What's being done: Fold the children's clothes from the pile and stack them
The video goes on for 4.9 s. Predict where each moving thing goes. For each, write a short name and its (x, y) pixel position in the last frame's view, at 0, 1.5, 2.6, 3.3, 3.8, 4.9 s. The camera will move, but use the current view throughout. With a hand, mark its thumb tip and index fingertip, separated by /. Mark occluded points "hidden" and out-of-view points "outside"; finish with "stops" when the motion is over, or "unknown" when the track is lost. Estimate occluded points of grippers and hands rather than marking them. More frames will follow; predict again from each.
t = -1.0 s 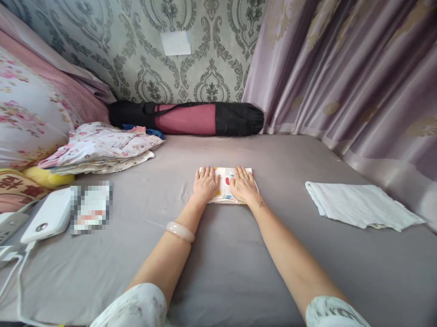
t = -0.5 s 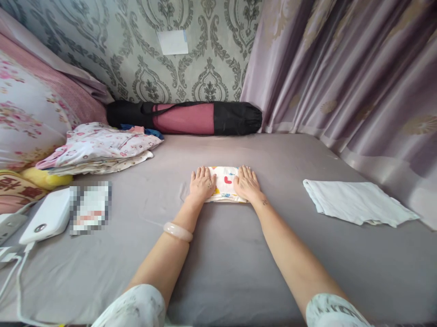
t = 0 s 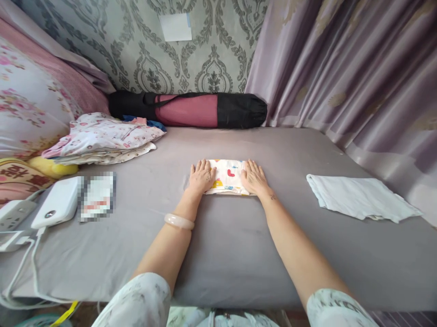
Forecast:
left hand: (214, 169)/(210, 162) (194, 151)/(202, 154) (223, 171)/(223, 164) (218, 168)/(220, 162) (225, 172)/(222, 165) (199, 171)/(195, 173)
right hand: (244, 171)/(246, 163) (218, 171)/(221, 162) (228, 173)/(227, 162) (225, 169)/(224, 160) (232, 171)/(234, 163) (258, 174)/(260, 178)

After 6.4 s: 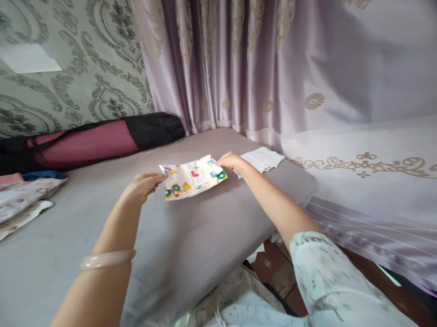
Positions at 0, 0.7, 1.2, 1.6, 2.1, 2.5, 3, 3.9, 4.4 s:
folded white garment with colorful letters: (193, 176) (254, 158) stops
left hand: (172, 176)/(165, 179) (235, 160)/(233, 163) (240, 160)/(240, 163) (238, 163)/(238, 167) (250, 163)/(247, 158) (254, 169)/(251, 162) (234, 175)/(230, 167) (170, 188)/(164, 182) (170, 186)/(164, 181)

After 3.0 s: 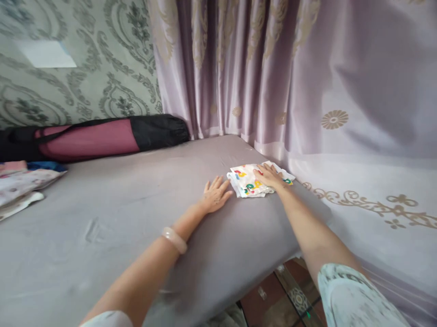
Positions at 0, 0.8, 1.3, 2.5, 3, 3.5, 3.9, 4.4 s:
pink heart-print long-sleeve shirt: (20, 183) (20, 183) (20, 183) (20, 183) outside outside outside (31, 163)
left hand: (230, 192)/(228, 181) (159, 197)/(155, 189) (158, 196)/(155, 188) outside outside outside outside outside
right hand: (255, 170)/(257, 165) (240, 173)/(242, 168) (216, 167)/(215, 170) (147, 199)/(156, 206) stops

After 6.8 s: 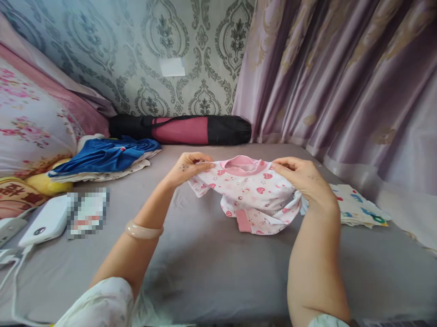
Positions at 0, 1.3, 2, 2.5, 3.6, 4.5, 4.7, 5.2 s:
pink heart-print long-sleeve shirt: (251, 193) (209, 129) (230, 133) (212, 163) (215, 141) (215, 222) (215, 221) (211, 203)
left hand: (215, 167)/(214, 166) (164, 93)/(159, 96) unknown
right hand: (270, 165)/(272, 165) (270, 88)/(271, 97) (267, 94)/(270, 108) unknown

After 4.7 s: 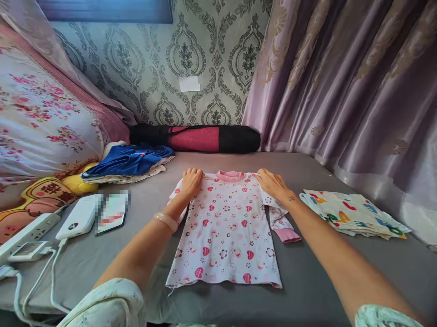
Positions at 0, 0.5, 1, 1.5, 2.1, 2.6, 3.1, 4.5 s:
pink heart-print long-sleeve shirt: (227, 227) (222, 209) (222, 209) (222, 209) (222, 209) (222, 202) stops
left hand: (203, 175)/(202, 176) (201, 171)/(202, 171) (205, 168)/(204, 169) (214, 167)/(212, 170) (213, 166)/(210, 166) (243, 174)/(245, 176) (248, 177)/(250, 175) (258, 185)/(254, 175)
right hand: (256, 176)/(258, 177) (248, 172)/(249, 173) (242, 169)/(242, 168) (233, 167)/(233, 168) (235, 164)/(236, 159) (275, 204)/(283, 209) (283, 197)/(285, 195) (261, 170)/(258, 171)

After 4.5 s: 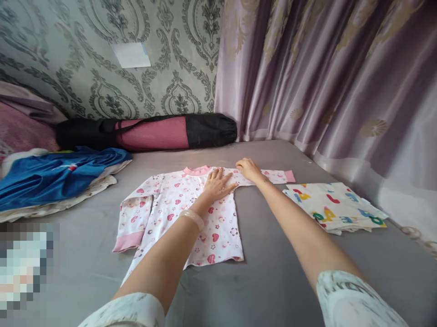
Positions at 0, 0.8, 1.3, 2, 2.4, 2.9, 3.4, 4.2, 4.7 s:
left hand: (236, 186)/(232, 173) (238, 188)/(227, 170) (237, 186)/(229, 171) (226, 195)/(219, 182) (187, 203)/(185, 196) (145, 191)/(145, 195) (134, 203)/(124, 210) (137, 218)/(129, 216) (108, 202)/(114, 193)
right hand: (239, 166)/(236, 167) (235, 176)/(233, 171) (253, 173)/(256, 168) (227, 174)/(228, 166) (207, 177)/(212, 168) (196, 180)/(203, 168) (197, 177)/(204, 167) (171, 181)/(177, 172) (171, 181)/(177, 172)

